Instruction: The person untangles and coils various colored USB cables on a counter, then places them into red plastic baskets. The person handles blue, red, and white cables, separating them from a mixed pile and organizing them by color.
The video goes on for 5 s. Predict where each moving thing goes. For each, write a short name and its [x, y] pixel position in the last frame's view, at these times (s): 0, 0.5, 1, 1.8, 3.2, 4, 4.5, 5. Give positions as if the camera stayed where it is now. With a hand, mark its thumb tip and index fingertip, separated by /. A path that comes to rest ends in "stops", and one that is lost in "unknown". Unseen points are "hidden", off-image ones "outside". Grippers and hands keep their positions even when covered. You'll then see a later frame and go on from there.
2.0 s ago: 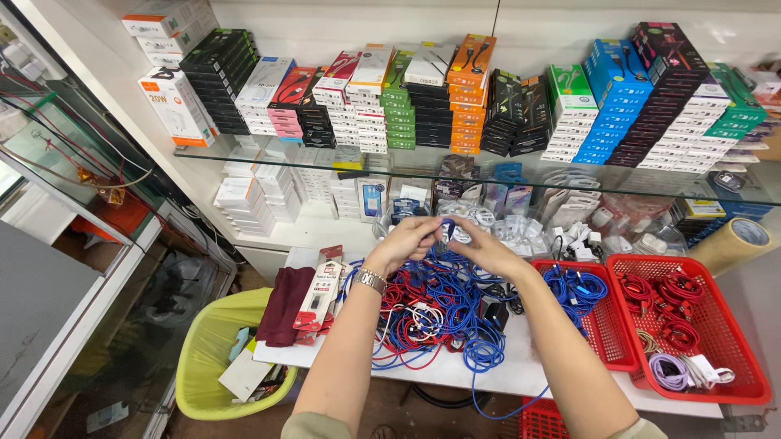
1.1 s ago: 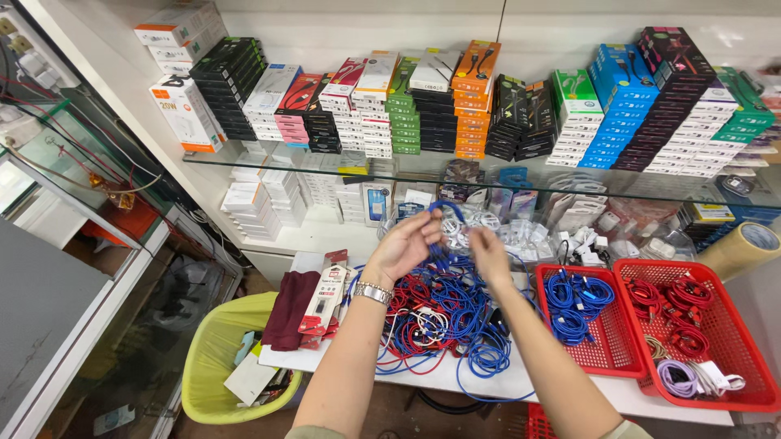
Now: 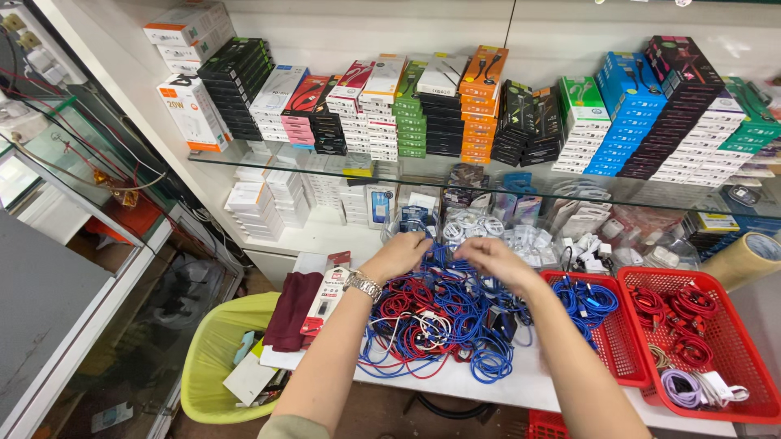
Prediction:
blue braided USB cable: [442, 254] [445, 231] [434, 225] [445, 234] [444, 251] [444, 258] [442, 242] [459, 259]
left hand: [433, 240]/[430, 251] [427, 202]/[437, 200] [430, 205]/[433, 203] [450, 254]/[444, 249] [444, 243]/[440, 266] [445, 245]/[441, 269] [446, 228]/[447, 234] [464, 242]/[464, 255]
right hand: [460, 253]/[456, 259] [444, 260]/[443, 270] [471, 241]/[459, 259] [496, 230]/[484, 237] [485, 240]/[476, 243] [474, 245]/[472, 243] [445, 271]/[442, 262] [471, 254]/[465, 245]

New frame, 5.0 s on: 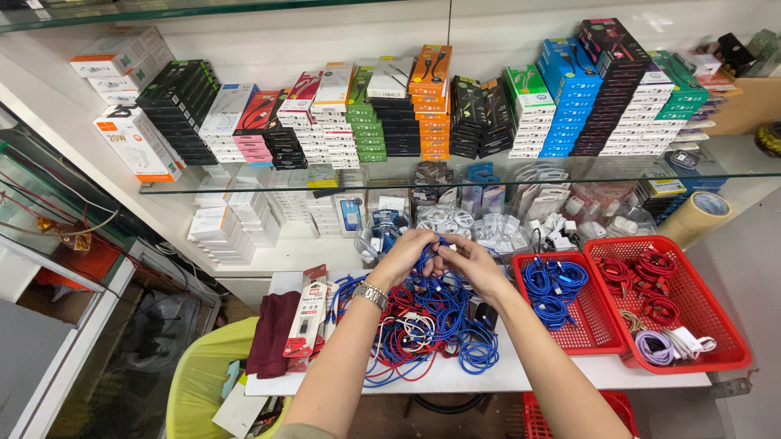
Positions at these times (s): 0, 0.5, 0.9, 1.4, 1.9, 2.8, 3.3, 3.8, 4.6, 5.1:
blue braided USB cable: [432, 252] [459, 257] [476, 264] [546, 284] [554, 298] [554, 306] stops
red braided USB cable: hidden hidden hidden hidden hidden [396, 293] [389, 266] [413, 238] [375, 216] [417, 238]
left hand: [435, 236]/[436, 248] [451, 253]/[458, 252] [480, 260]/[474, 255] [547, 285]/[538, 269] [540, 302]/[545, 298] [387, 276]/[389, 274] [390, 292]/[390, 274] [419, 274]/[410, 263] [358, 206]/[366, 205] [403, 240]/[393, 239]
right hand: [443, 247]/[436, 238] [472, 258]/[462, 245] [483, 266]/[482, 263] [556, 298]/[555, 293] [558, 304]/[565, 298] [409, 304]/[406, 293] [396, 258]/[398, 258] [416, 216]/[414, 221] [419, 241]/[412, 251] [427, 224]/[415, 233]

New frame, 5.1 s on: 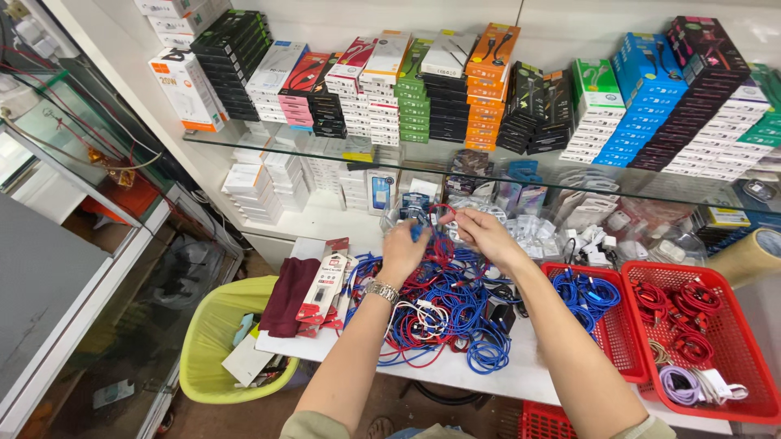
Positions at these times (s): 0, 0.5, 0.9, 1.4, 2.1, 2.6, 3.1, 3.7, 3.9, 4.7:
red braided USB cable: [442, 227] [498, 220] [512, 228] [471, 231] [464, 223] [491, 212] [487, 200] [452, 233] [444, 233] [429, 230]
left hand: [427, 227]/[417, 224] [436, 242]/[431, 238] [491, 246]/[475, 223] [463, 214]/[466, 224] [453, 235]/[453, 234] [459, 232]/[466, 235] [415, 206]/[419, 207] [446, 246]/[444, 249] [447, 240]/[447, 250] [353, 188]/[362, 191]
right hand: [456, 214]/[441, 221] [554, 199]/[536, 206] [545, 208]/[528, 219] [490, 268]/[496, 245] [471, 203]/[462, 211] [477, 229]/[476, 231] [515, 222]/[500, 237] [468, 218]/[464, 215] [457, 213]/[445, 219] [509, 255]/[511, 272]

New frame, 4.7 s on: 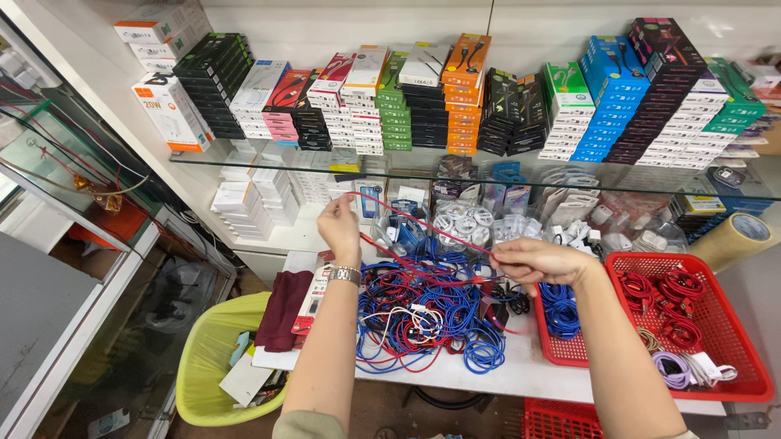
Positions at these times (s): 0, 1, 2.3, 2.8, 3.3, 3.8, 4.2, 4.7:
red braided USB cable: [421, 234] [447, 212] [409, 216] [437, 214] [444, 243] [434, 247] [412, 207] [430, 253]
left hand: [345, 198]/[353, 200] [408, 224]/[413, 241] [429, 216]/[433, 208] [426, 185]/[442, 185] [438, 242]/[424, 256] [422, 260]/[412, 278] [407, 184]/[419, 186] [426, 234]/[420, 257]
right hand: [501, 253]/[504, 269] [504, 191]/[501, 194] [435, 258]/[427, 266] [455, 231]/[449, 240] [480, 241]/[473, 247] [525, 216]/[520, 208] [421, 299]/[418, 315] [474, 224]/[469, 228]

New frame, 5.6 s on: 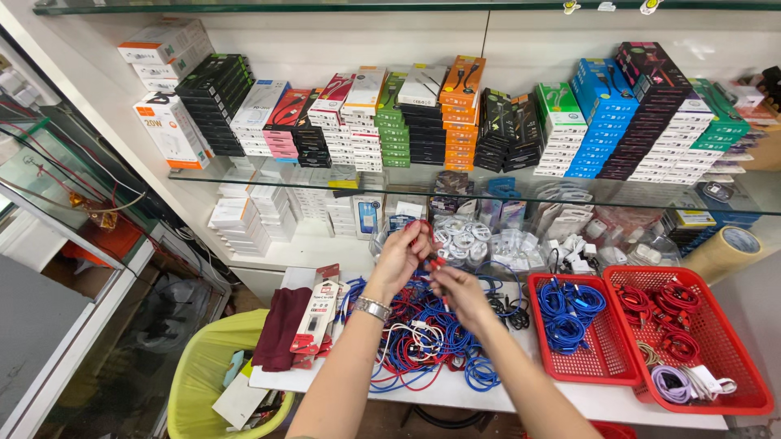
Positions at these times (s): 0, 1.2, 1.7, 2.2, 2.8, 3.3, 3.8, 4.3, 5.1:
red braided USB cable: [428, 248] [508, 274] [569, 304] [665, 312] [684, 337] stops
white USB cable: [417, 341] [417, 341] [417, 341] [417, 341] [417, 341] [417, 341] [417, 341] [417, 341] [416, 315]
left hand: [416, 223]/[427, 235] [507, 264]/[515, 264] [568, 296]/[569, 297] [669, 310]/[662, 295] [669, 341]/[663, 324] [644, 298]/[653, 297] [494, 267]/[502, 268] [402, 275]/[410, 276] [409, 297]/[414, 287]
right hand: [437, 273]/[429, 267] [511, 268]/[509, 263] [584, 304]/[576, 296] [681, 325]/[684, 317] [710, 341]/[714, 337] [667, 287]/[666, 285] [508, 266]/[508, 262] [418, 324]/[418, 312] [426, 305]/[432, 298]

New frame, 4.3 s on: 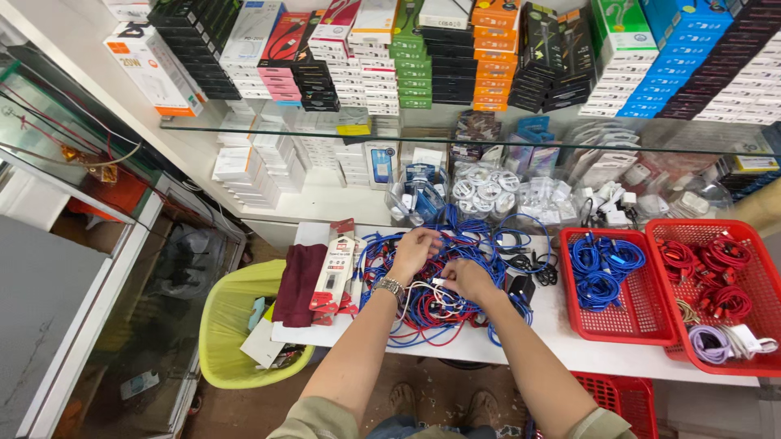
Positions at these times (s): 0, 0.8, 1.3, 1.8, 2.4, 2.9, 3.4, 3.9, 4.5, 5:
white USB cable: [433, 300] [446, 279] [440, 204] [439, 223] [421, 230] [442, 216] [437, 230] [435, 238] [444, 257] [503, 236]
left hand: [429, 235]/[438, 236] [438, 260]/[443, 248] [435, 193]/[444, 194] [401, 205]/[407, 202] [406, 199]/[411, 192] [415, 232]/[430, 236] [390, 203]/[406, 208] [387, 200]/[396, 200] [344, 189]/[371, 191] [370, 183]/[381, 192]
right hand: [446, 286]/[446, 273] [456, 268]/[462, 260] [465, 211]/[467, 193] [469, 227]/[468, 220] [486, 234]/[486, 223] [503, 159]/[498, 168] [528, 188]/[515, 197] [452, 230]/[450, 241] [520, 255]/[514, 262] [562, 250]/[555, 261]

